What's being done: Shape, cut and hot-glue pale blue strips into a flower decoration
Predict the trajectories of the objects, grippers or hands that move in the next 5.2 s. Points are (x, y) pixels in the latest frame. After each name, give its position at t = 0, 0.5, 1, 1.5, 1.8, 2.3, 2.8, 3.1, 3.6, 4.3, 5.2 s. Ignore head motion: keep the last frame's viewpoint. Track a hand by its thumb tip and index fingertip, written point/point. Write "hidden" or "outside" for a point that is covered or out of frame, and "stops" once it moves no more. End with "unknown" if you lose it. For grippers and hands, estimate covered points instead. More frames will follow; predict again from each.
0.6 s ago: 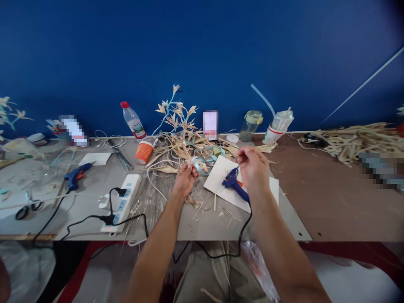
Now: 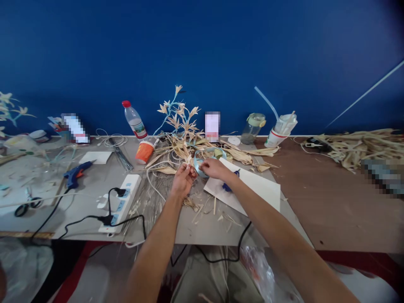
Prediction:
pale blue ribbon strip: (199, 164) (205, 156) (249, 83) (210, 148) (199, 148) (202, 154) (201, 154) (202, 153) (202, 155) stops
small corn husk flower on a stem: (189, 162) (188, 162) (190, 162) (197, 172) (194, 170) (194, 167) (195, 165) (200, 166) (204, 167) (206, 168) (194, 164)
left hand: (192, 166)/(189, 168) (191, 166)/(189, 168) (191, 166)/(189, 168) (200, 176)/(198, 175) (195, 171)/(193, 171) (195, 169)/(193, 169) (195, 168)/(192, 168) (199, 170)/(195, 168) (204, 174)/(201, 169) (206, 175)/(204, 174) (197, 170)/(195, 169)
right hand: (200, 167)/(202, 171) (203, 144)/(204, 147) (262, 59)/(251, 72) (220, 128)/(220, 131) (211, 132)/(210, 136) (200, 181)/(191, 175) (204, 172)/(200, 171) (206, 169)/(205, 170) (205, 171)/(206, 174) (208, 173)/(207, 174) (217, 163)/(217, 158)

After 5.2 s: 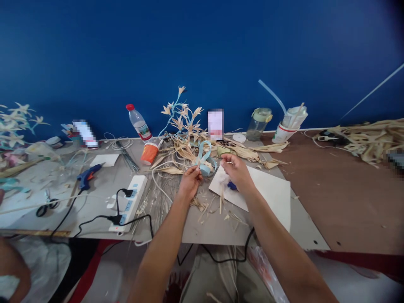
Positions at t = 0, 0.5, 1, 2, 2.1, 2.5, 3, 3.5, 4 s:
dark blue hot glue gun: (232, 185) (237, 181) (238, 182) (220, 175) (219, 175) (217, 176) stops
right hand: (221, 162)/(220, 157) (234, 187)/(242, 181) (239, 192)/(245, 187) (213, 183)/(212, 181) stops

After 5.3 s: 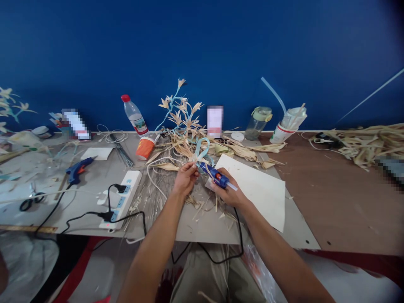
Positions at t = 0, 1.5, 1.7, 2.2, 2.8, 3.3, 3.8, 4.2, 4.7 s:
small corn husk flower on a stem: (194, 159) (193, 159) (193, 160) (193, 159) (194, 160) (194, 160) (194, 162) (199, 164) (204, 163)
dark blue hot glue gun: (217, 176) (223, 176) (218, 178) (220, 177) (217, 177) (229, 169) (233, 177) (240, 179) (240, 179)
right hand: (212, 183)/(215, 181) (216, 184)/(217, 180) (213, 186)/(214, 181) (214, 185)/(215, 180) (213, 184)/(215, 181) (223, 174)/(229, 171) (235, 181)/(240, 173) (209, 169)/(205, 164) (206, 170)/(206, 168)

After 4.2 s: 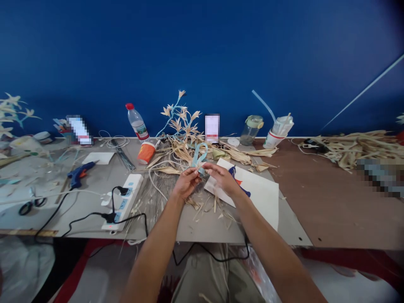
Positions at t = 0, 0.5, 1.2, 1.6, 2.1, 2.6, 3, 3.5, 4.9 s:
left hand: (199, 172)/(198, 171) (201, 171)/(202, 170) (205, 176)/(207, 171) (203, 169)/(204, 169) (204, 173)/(202, 174) (205, 174)/(201, 174) (206, 175)/(202, 174) (203, 171)/(201, 171) (205, 174)/(208, 169)
right hand: (208, 171)/(204, 167) (205, 172)/(205, 171) (205, 169)/(209, 171) (206, 171)/(209, 171) (204, 174)/(206, 175) (204, 174)/(207, 174) (204, 174)/(206, 175) (202, 174)/(204, 173) (205, 170)/(208, 175)

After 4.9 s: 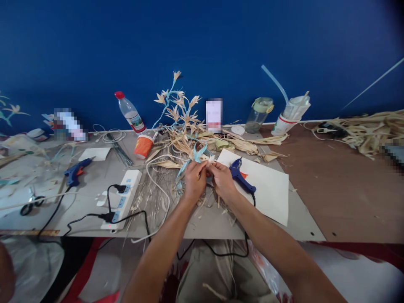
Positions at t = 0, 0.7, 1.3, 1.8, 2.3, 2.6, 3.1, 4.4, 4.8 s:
pale blue ribbon strip: (199, 153) (199, 154) (200, 154) (199, 154) (201, 158) stops
small corn husk flower on a stem: (207, 160) (206, 161) (206, 160) (205, 161) (203, 161) (196, 162) (196, 160) (195, 158) (194, 158)
dark blue hot glue gun: (240, 174) (240, 174) (240, 174) (240, 174) (240, 174) (240, 174) (240, 174) (261, 156) (228, 165)
left hand: (206, 168)/(210, 162) (208, 167)/(206, 165) (207, 167)/(205, 165) (207, 167)/(205, 166) (204, 165)/(202, 165) (201, 164)/(199, 166) (201, 164)/(197, 167) (199, 162)/(194, 167) (197, 161)/(193, 165)
right hand: (207, 164)/(210, 169) (206, 167)/(208, 171) (208, 168)/(208, 171) (207, 168)/(210, 170) (210, 164)/(211, 167) (216, 159)/(218, 152) (246, 179)/(249, 173) (256, 165)/(246, 162) (223, 172)/(218, 170)

